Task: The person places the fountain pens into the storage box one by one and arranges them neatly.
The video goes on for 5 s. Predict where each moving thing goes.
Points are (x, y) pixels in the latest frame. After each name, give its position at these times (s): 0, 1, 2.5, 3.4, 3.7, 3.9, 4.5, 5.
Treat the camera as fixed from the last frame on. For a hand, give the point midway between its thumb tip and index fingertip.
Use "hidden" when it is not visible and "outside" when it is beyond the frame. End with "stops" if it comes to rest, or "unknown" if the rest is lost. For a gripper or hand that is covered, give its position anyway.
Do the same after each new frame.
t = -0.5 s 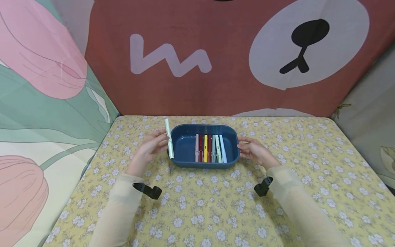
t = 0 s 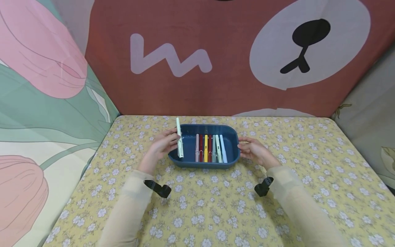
pale mint green fountain pen: (180, 137) (191, 142) (192, 145) stops
left hand: (180, 132) (193, 137) (195, 144) stops

